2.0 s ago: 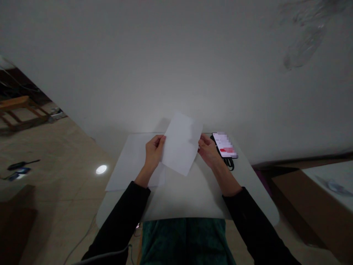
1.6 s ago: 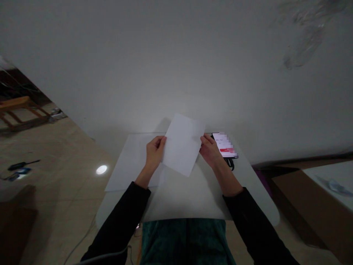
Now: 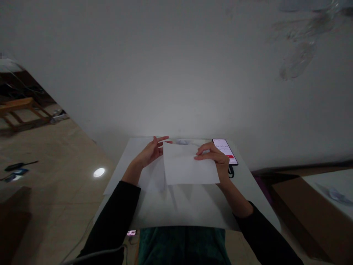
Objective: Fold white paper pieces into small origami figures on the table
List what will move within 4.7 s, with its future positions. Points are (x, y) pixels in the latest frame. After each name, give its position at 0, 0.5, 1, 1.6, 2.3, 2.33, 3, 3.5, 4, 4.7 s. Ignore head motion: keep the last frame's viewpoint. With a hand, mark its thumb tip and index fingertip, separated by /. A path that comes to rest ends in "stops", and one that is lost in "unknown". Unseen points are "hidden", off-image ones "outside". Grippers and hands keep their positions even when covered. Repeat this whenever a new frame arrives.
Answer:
white paper sheet: (189, 165) (175, 189) (175, 192) (180, 192) (180, 194) (179, 193) (178, 191) (179, 190) (179, 185) (187, 169)
left hand: (160, 138)/(169, 138) (172, 164)/(177, 162) (176, 163)/(177, 161) (180, 161)/(180, 160) (179, 160)/(177, 160) (179, 160)/(177, 160) (178, 156)/(176, 156) (176, 155)/(175, 155) (171, 155)/(170, 157) (162, 151)/(160, 150)
right hand: (197, 161)/(194, 158) (198, 163)/(192, 154) (179, 160)/(180, 164) (182, 159)/(182, 162) (183, 158)/(183, 161) (183, 158)/(183, 161) (185, 156)/(185, 159) (189, 154)/(188, 156) (194, 156)/(195, 160) (208, 145)/(208, 145)

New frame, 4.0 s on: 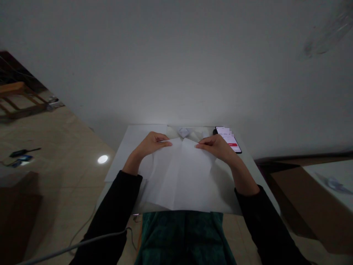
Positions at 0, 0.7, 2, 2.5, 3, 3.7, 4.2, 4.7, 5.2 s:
white paper sheet: (180, 174) (188, 159) (187, 153) (187, 147) (188, 146) (188, 139) (187, 133) (186, 129) (190, 135)
left hand: (172, 144)/(171, 146) (162, 140)/(159, 139) (161, 133)/(154, 136) (157, 130)/(152, 135) (160, 134)/(155, 138) (159, 132)/(153, 137) (162, 133)/(153, 138) (158, 129)/(153, 136) (160, 130)/(155, 137)
right hand: (196, 146)/(197, 150) (211, 133)/(212, 134) (214, 132)/(215, 130) (219, 129)/(220, 130) (215, 138)/(215, 131) (223, 125)/(225, 132) (212, 130)/(214, 133) (211, 129)/(213, 136) (222, 125)/(223, 130)

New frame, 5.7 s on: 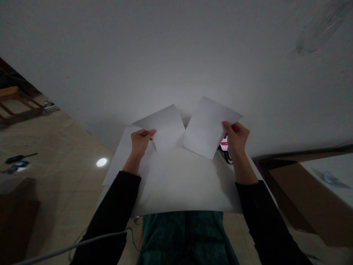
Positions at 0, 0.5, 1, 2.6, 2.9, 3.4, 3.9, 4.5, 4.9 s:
white paper sheet: (204, 129) (208, 126) (209, 124) (231, 114) (207, 121) (198, 129) (178, 147) (185, 145) (186, 145)
white paper half-sheet: (164, 127) (162, 126) (160, 125) (148, 139) (146, 143) stops
left hand: (155, 131)/(151, 136) (153, 130)/(150, 135) (153, 130)/(150, 135) (141, 141)/(134, 143) (157, 131)/(159, 129) (173, 138)/(171, 137) (163, 137)/(165, 131) (181, 150)/(179, 140) (180, 141)/(177, 144)
right hand: (225, 122)/(225, 129) (228, 121)/(228, 127) (228, 121)/(228, 128) (248, 118)/(246, 131) (227, 122)/(227, 133) (217, 124)/(211, 129) (191, 142)/(189, 145) (193, 141)/(192, 140) (198, 136)/(207, 123)

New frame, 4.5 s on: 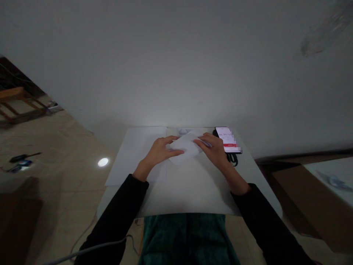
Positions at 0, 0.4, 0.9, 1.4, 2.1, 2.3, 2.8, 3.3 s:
white paper sheet: (187, 146) (189, 146) (195, 142) (190, 144) stops
left hand: (183, 151)/(181, 141) (182, 142)/(180, 145) (191, 148)/(188, 143) (184, 142)/(184, 138) (186, 144)/(188, 140) (185, 143)/(186, 139) (185, 144)/(186, 139) (184, 142)/(183, 139)
right hand: (195, 142)/(195, 141) (200, 138)/(209, 124) (191, 143)/(194, 138) (187, 148)/(187, 143) stops

